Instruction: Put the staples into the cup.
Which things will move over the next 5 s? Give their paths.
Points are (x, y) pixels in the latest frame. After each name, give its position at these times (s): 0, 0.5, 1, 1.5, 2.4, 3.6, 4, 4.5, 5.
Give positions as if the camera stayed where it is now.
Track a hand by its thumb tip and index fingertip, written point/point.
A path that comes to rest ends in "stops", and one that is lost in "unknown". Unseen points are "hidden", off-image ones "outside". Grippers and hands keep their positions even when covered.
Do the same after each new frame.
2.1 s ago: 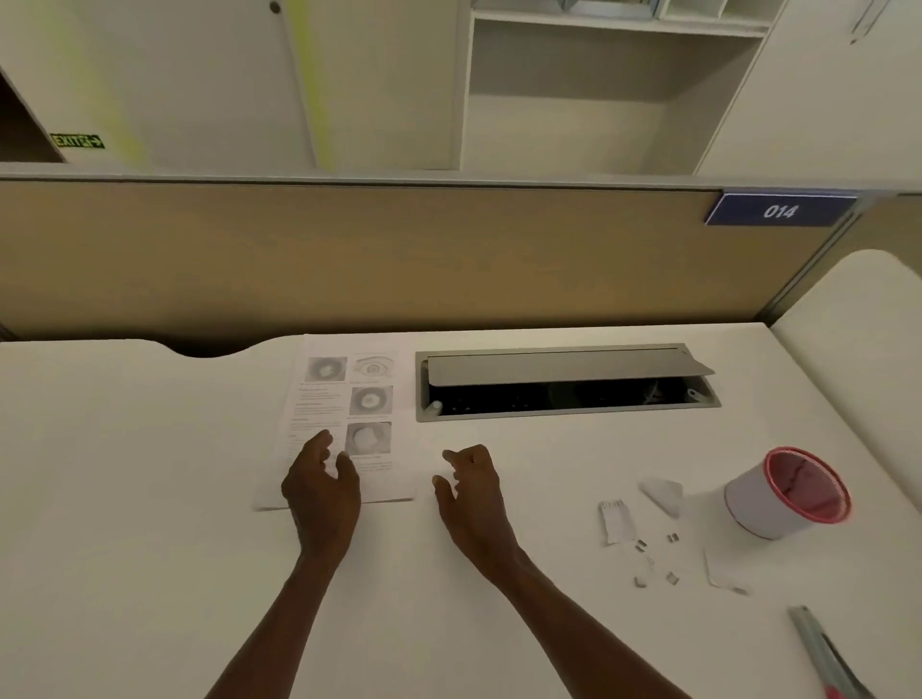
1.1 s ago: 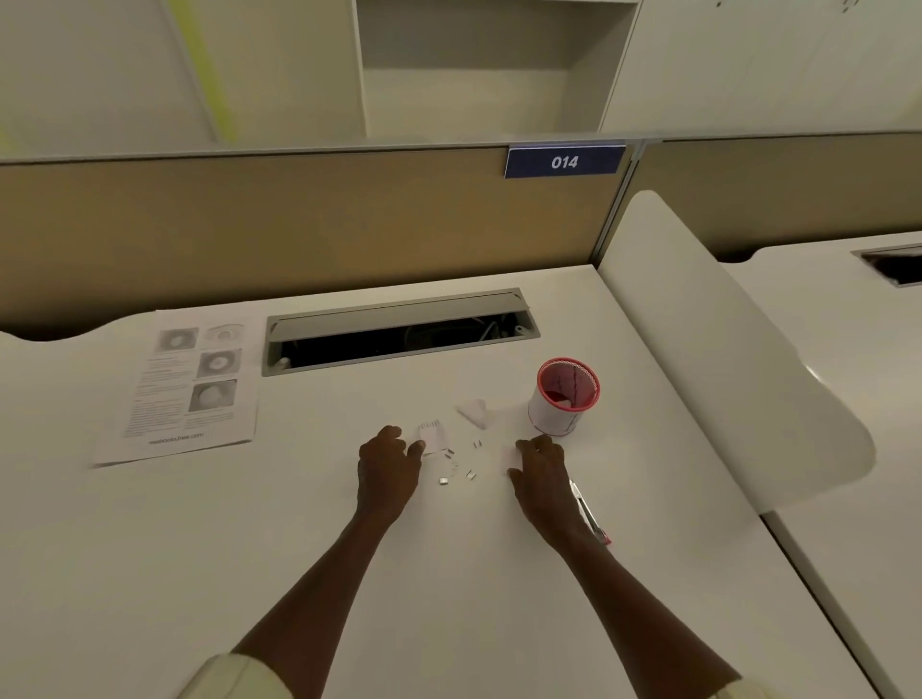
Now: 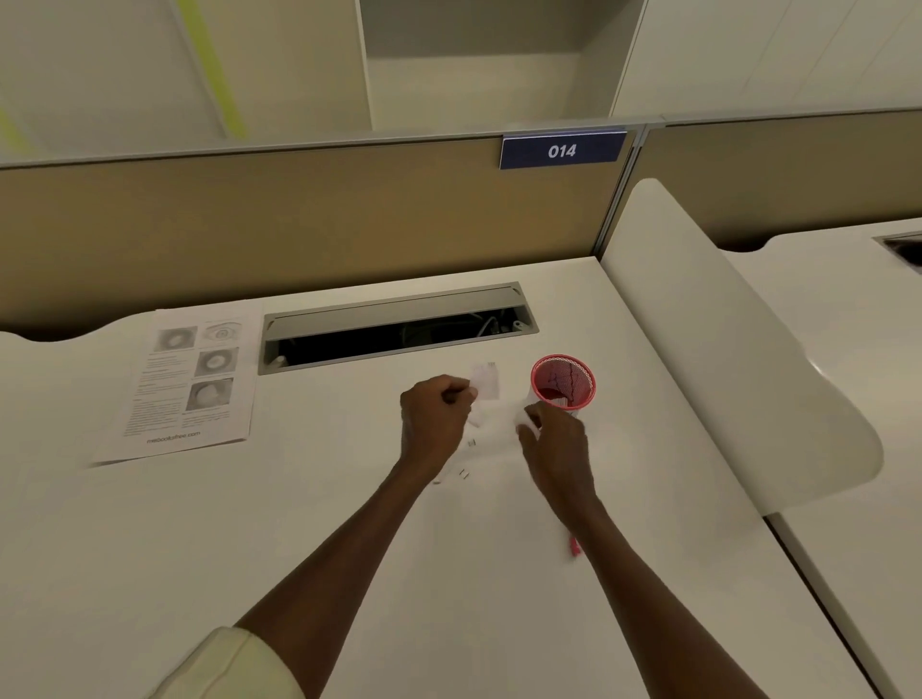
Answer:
thin white paper scrap: (524, 419) (568, 381) hidden hidden hidden hidden hidden hidden hidden
triangular white paper scrap: (475, 417) (475, 417) (475, 417) (475, 417) (475, 417) (475, 417) (475, 417) (464, 415) (503, 393)
left hand: (471, 389)/(471, 388) (550, 367)/(541, 367) (449, 400)/(454, 399) (427, 463)/(427, 448) (438, 476)/(443, 470) (554, 368)/(550, 360) (453, 400)/(461, 393) (428, 448)/(448, 440) (436, 439)/(445, 443)
right hand: (526, 426)/(524, 420) (570, 376)/(575, 366) (567, 376)/(555, 377) (490, 473)/(474, 454) (471, 479)/(471, 474) (581, 373)/(574, 374) (515, 395)/(501, 390) (480, 441)/(468, 424) (501, 449)/(490, 447)

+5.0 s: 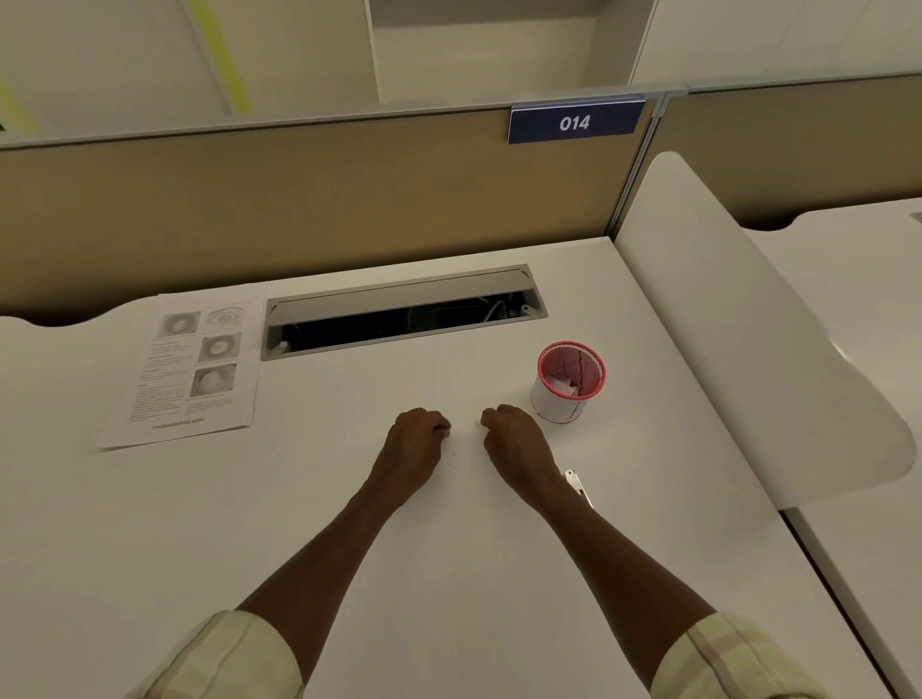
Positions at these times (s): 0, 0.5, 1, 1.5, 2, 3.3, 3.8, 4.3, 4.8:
triangular white paper scrap: (508, 380) (559, 352) hidden hidden hidden hidden hidden hidden hidden
left hand: (438, 427)/(448, 431) (536, 357)/(538, 350) (536, 360)/(542, 351) (405, 428)/(417, 420) (402, 492)/(400, 476) (391, 485)/(399, 486) (384, 484)/(395, 488) (393, 484)/(395, 480) (394, 484)/(394, 479)
right hand: (505, 438)/(494, 435) (568, 361)/(563, 360) (593, 358)/(582, 354) (493, 428)/(476, 421) (457, 460)/(442, 457) (462, 464)/(455, 464) (462, 466)/(458, 461) (470, 445)/(468, 445) (564, 371)/(571, 381)

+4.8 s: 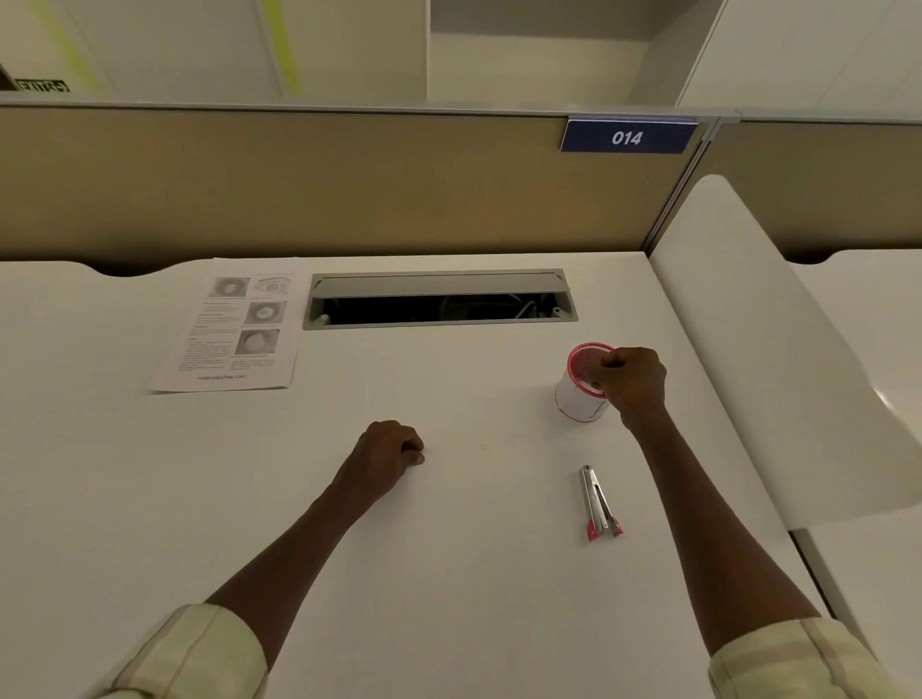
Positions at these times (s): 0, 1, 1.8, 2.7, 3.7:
left hand: (418, 459)/(418, 454) (425, 449)/(427, 451) (419, 446)/(429, 441) (399, 443)/(408, 455) (588, 348)/(590, 345)
right hand: (593, 370)/(599, 380) (521, 417)/(509, 417) (493, 447)/(486, 451) (510, 452)/(493, 452) (621, 360)/(607, 359)

